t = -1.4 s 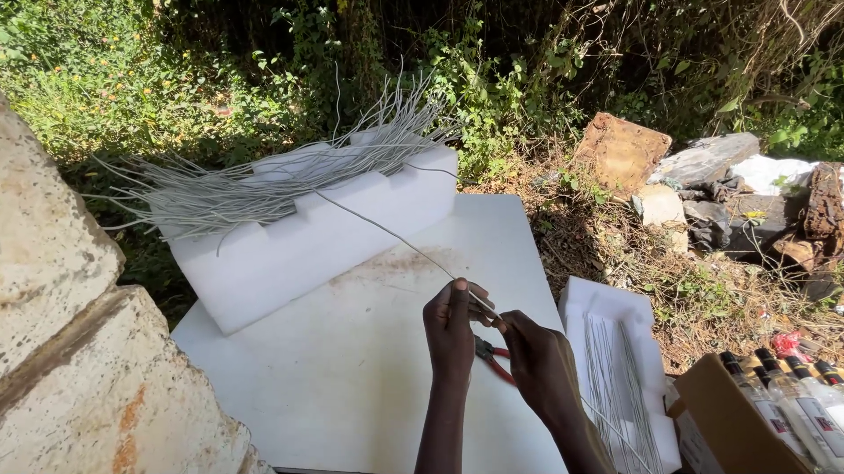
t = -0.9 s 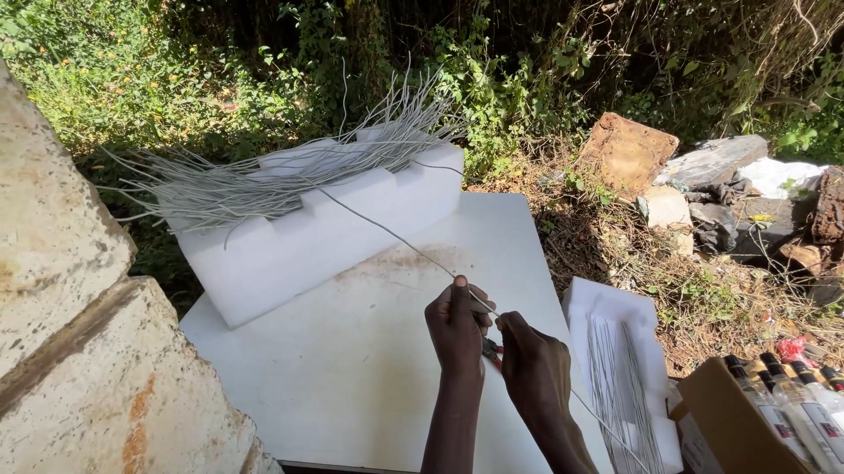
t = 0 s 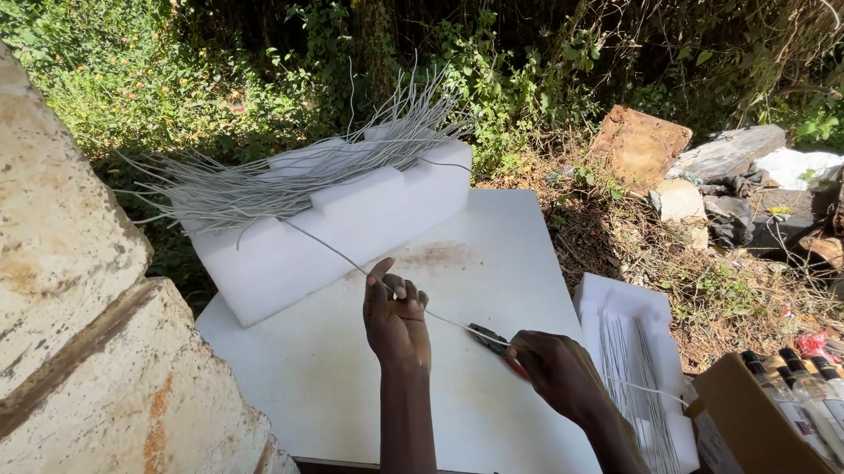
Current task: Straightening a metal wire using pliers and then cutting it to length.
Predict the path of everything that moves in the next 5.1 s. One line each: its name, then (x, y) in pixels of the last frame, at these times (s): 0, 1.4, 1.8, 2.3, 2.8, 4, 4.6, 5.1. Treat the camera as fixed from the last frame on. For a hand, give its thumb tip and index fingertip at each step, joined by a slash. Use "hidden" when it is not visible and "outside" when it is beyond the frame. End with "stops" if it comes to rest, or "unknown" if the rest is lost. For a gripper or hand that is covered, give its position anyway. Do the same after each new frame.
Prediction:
long thin metal wire: (455, 324) (490, 311) (485, 314) (488, 321) (477, 318) (461, 324) (488, 305) (473, 307)
left hand: (374, 275)/(390, 261) (406, 272)/(448, 287) (403, 275)/(438, 298) (417, 273)/(422, 252) (427, 279)/(422, 255) (395, 283)/(377, 252) (454, 274)/(478, 288) (454, 278)/(472, 302)
right hand: (523, 352)/(520, 367) (517, 328)/(512, 344) (523, 336)/(510, 346) (513, 340)/(510, 356) (511, 341)/(510, 370) (507, 355)/(501, 366) (507, 327)/(506, 345) (507, 345)/(500, 362)

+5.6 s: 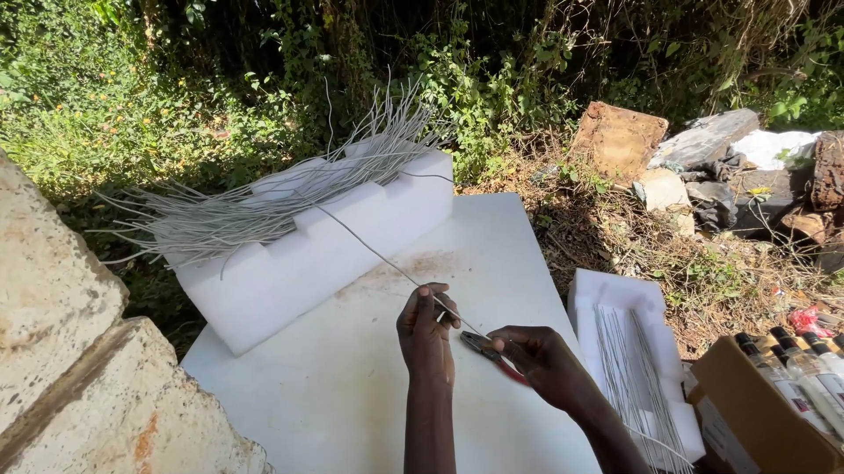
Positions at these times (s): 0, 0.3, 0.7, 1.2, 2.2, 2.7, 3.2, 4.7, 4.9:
long thin metal wire: (470, 327) (481, 321) (496, 312) (477, 313) (436, 291) (429, 276) (426, 273) (416, 274) (400, 285)
left hand: (424, 287)/(446, 291) (442, 289)/(461, 300) (470, 286)/(487, 309) (449, 284)/(465, 316) (426, 281)/(447, 315) (438, 276)/(462, 294) (435, 280)/(457, 302) (424, 279)/(449, 316) (402, 282)/(429, 309)
right hand: (493, 343)/(488, 360) (505, 334)/(504, 352) (514, 327)/(507, 330) (504, 335)/(494, 337) (490, 332)/(510, 357) (488, 329)/(520, 360) (476, 338)/(515, 364) (475, 345)/(498, 384) (489, 344)/(474, 370)

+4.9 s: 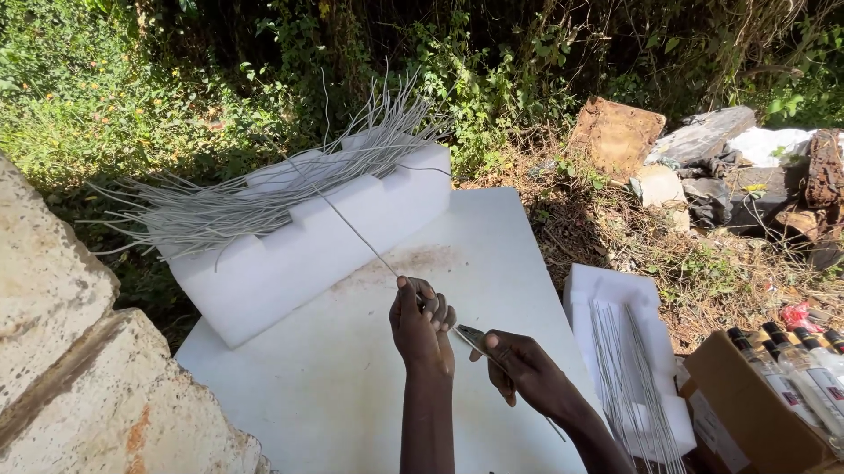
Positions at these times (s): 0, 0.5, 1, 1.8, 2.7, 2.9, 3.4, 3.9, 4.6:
long thin metal wire: (398, 278) (409, 272) (395, 248) (422, 221) (409, 218) (384, 231) (388, 217) (373, 230) (392, 196)
left hand: (401, 275)/(427, 301) (417, 272)/(442, 297) (421, 271)/(442, 302) (463, 276)/(488, 298) (445, 278)/(465, 303) (422, 277)/(445, 297) (434, 278)/(453, 301) (424, 278)/(440, 286) (457, 285)/(470, 308)
right hand: (488, 337)/(472, 363) (477, 333)/(516, 359) (470, 333)/(505, 361) (492, 325)/(487, 343) (478, 328)/(461, 357) (469, 336)/(457, 367) (474, 336)/(479, 367) stops

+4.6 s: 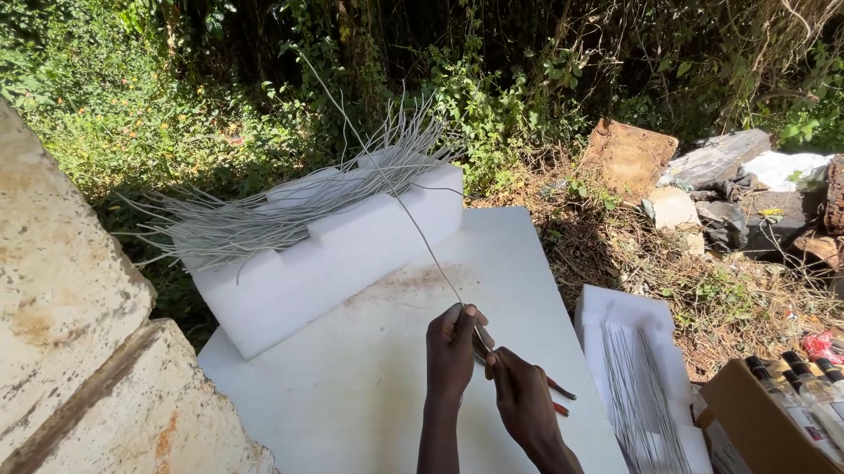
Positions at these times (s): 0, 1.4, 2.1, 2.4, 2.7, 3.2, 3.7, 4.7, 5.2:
long thin metal wire: (410, 217) (382, 356) (394, 368) (395, 370) (390, 375) stops
red-handled pliers: (509, 369) (509, 369) (511, 381) (536, 386) (556, 387) (558, 356) (548, 331) (548, 335) (532, 335)
left hand: (471, 305)/(484, 328) (442, 344)/(448, 342) (444, 349)/(448, 351) (449, 345)/(446, 348) (453, 351)/(471, 336) (461, 353)/(467, 352) stops
right hand: (493, 357)/(494, 384) (526, 358)/(525, 343) (523, 412)/(532, 399) (546, 404)/(543, 417) (573, 403)/(560, 410) (568, 392)/(568, 355) (567, 362)/(561, 328) (564, 366)/(566, 334) (549, 369)/(543, 334)

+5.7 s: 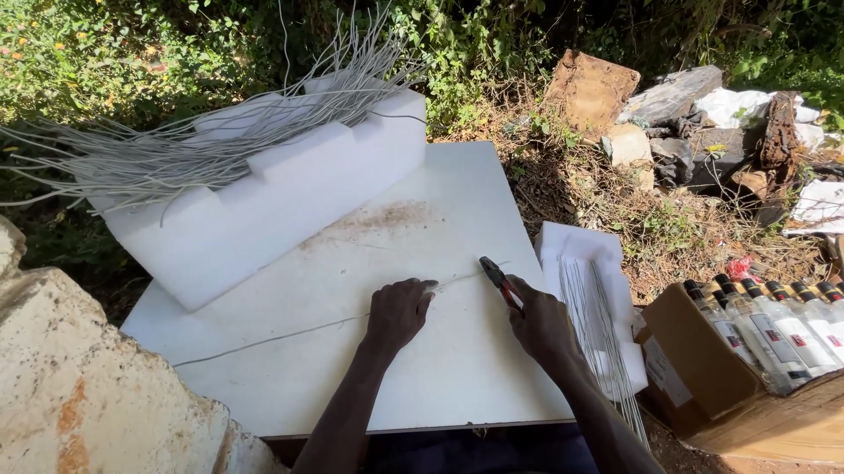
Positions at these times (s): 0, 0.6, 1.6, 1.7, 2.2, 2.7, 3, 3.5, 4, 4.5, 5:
red-handled pliers: (504, 284) (503, 285) (526, 288) (530, 290) (530, 275) (520, 267) (526, 267) (510, 269) (496, 280) (481, 272) (485, 288)
left hand: (429, 292)/(433, 287) (406, 294)/(412, 294) (410, 296)/(415, 297) (412, 299)/(416, 299) (414, 300)/(417, 304) (413, 296)/(416, 302) (412, 295)/(414, 304) (411, 296)/(414, 301) (411, 294)/(411, 302) (410, 290)/(411, 297) (412, 288)/(412, 292)
right hand: (514, 312)/(509, 280) (512, 313)/(509, 284) (523, 315)/(538, 292) (526, 316)/(541, 292) (531, 304)/(538, 277) (530, 296)/(526, 264) (534, 294)/(533, 265) (518, 300)/(518, 266) (505, 312)/(502, 278) (494, 307)/(488, 272) (498, 318)/(490, 284)

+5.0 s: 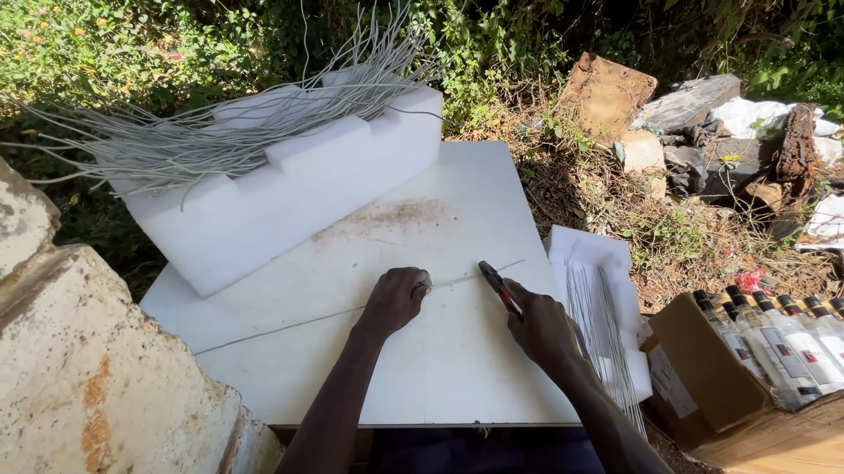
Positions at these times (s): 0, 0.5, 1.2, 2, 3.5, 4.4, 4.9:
long thin metal wire: (364, 307) (361, 307) (360, 311) (368, 315) (380, 317) (373, 308) (372, 306)
red-handled pliers: (501, 288) (507, 291) (507, 284) (516, 297) (505, 300) (537, 300) (529, 304)
left hand: (426, 285)/(426, 289) (398, 300)/(399, 298) (408, 297)/(404, 304) (411, 301)/(407, 306) (441, 297)/(440, 305) (447, 295)/(446, 300) (448, 295)/(443, 301)
right hand: (514, 319)/(506, 284) (519, 320)/(513, 286) (520, 316)/(514, 279) (517, 325)/(523, 298) (510, 335)/(513, 300) (542, 339)/(546, 299) (543, 340)/(535, 303)

